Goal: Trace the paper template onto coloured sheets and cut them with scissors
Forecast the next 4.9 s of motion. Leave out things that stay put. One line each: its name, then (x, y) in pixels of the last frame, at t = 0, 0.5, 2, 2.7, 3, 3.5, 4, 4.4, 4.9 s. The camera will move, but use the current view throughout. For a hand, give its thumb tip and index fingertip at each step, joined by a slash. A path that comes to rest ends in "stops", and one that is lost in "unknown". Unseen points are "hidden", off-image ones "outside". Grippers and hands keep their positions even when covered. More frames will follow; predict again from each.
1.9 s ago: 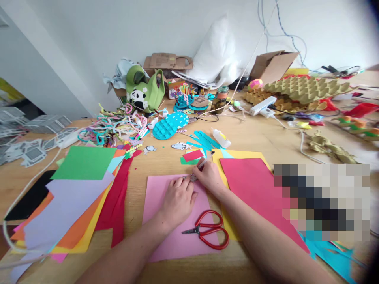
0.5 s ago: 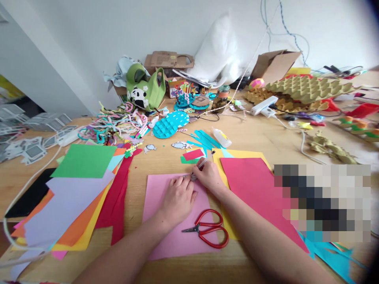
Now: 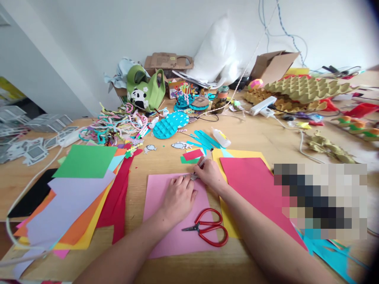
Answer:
pen with black end: (203, 163) (201, 166) (209, 160) (211, 160) (211, 161) (210, 161) stops
left hand: (196, 191)/(195, 187) (199, 190)/(198, 183) stops
right hand: (197, 167)/(199, 170) (197, 168)/(200, 172) (202, 167)/(204, 170) (204, 168)/(207, 170) stops

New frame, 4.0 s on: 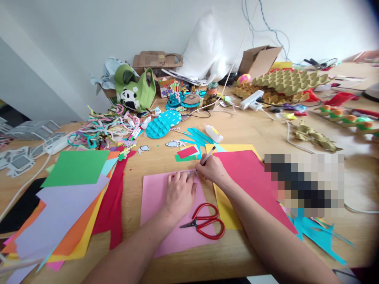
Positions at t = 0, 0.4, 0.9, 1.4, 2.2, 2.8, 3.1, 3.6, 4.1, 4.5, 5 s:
right hand: (200, 166)/(201, 167) (199, 166)/(200, 168) (199, 166)/(200, 167) (199, 166)/(200, 168) (198, 167)/(200, 170) (198, 167)/(200, 169) (199, 167)/(200, 169) (199, 168)/(201, 170) (194, 160)/(195, 162) (194, 163)/(195, 165) (192, 164)/(191, 165)

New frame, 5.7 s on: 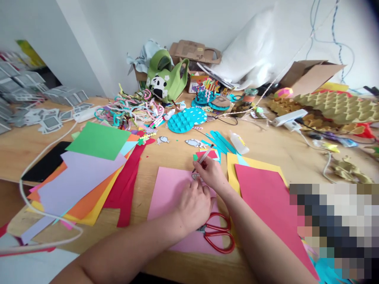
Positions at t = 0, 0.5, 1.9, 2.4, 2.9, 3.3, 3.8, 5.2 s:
pen with black end: (203, 157) (201, 159) (199, 160) (200, 160) (225, 148) (252, 168) (218, 186) (213, 187)
small white paper fish template: (197, 176) (196, 176) (195, 177) (196, 177) (205, 178) (208, 179) (203, 179) hidden
left hand: (213, 197)/(204, 190) (211, 198)/(204, 186) (212, 198)/(203, 190) (212, 198)/(204, 189) (212, 194)/(204, 189) (204, 182)/(201, 183) (206, 169)/(208, 168) (203, 173)/(206, 170)
right hand: (195, 162)/(197, 167) (194, 164)/(197, 168) (194, 167)/(196, 171) (194, 167)/(197, 171) (208, 150)/(211, 154) (236, 167)/(235, 170) (207, 185)/(206, 186) (202, 185)/(200, 185)

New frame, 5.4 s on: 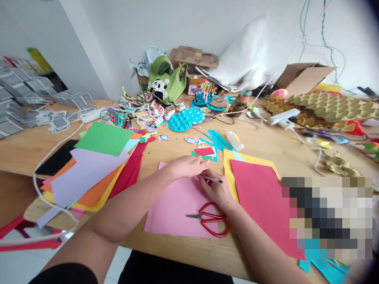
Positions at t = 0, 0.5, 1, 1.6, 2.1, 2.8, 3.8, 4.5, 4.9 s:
pen with black end: (210, 178) (212, 177) (212, 176) (213, 175) (214, 175) (216, 174) (217, 173) (229, 170) (223, 171)
left hand: (201, 168)/(204, 165) (200, 168)/(198, 168) (195, 172)/(197, 171) (191, 175)/(200, 175) (191, 175)/(201, 174) (194, 176)/(199, 179) (196, 178)/(199, 179) stops
right hand: (200, 177)/(199, 178) (202, 176)/(200, 178) (204, 176)/(203, 178) (204, 175)/(204, 177) (205, 175)/(206, 178) (208, 176)/(209, 179) (209, 175)/(210, 178) (218, 171)/(218, 174) (215, 172)/(215, 175)

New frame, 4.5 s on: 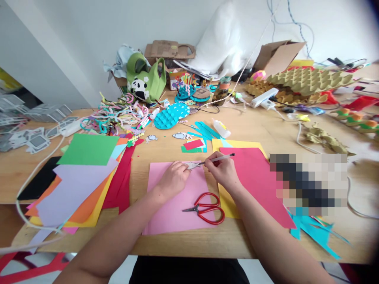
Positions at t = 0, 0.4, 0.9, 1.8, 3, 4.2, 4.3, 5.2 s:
pen with black end: (217, 159) (212, 161) (210, 162) (206, 165) (206, 164) (216, 159) (217, 159) (213, 161)
left hand: (187, 172)/(191, 172) (188, 172)/(191, 173) (188, 172)/(191, 173) (188, 173)/(191, 174) (187, 174)/(191, 173) (187, 173)/(190, 174) (187, 173)/(190, 174) (195, 165)/(195, 168)
right hand: (207, 162)/(208, 165) (204, 163)/(205, 166) (202, 164)/(204, 167) (199, 167)/(201, 170) (198, 166)/(200, 169) (208, 161)/(208, 163) (208, 160)/(208, 162) (205, 163)/(206, 166)

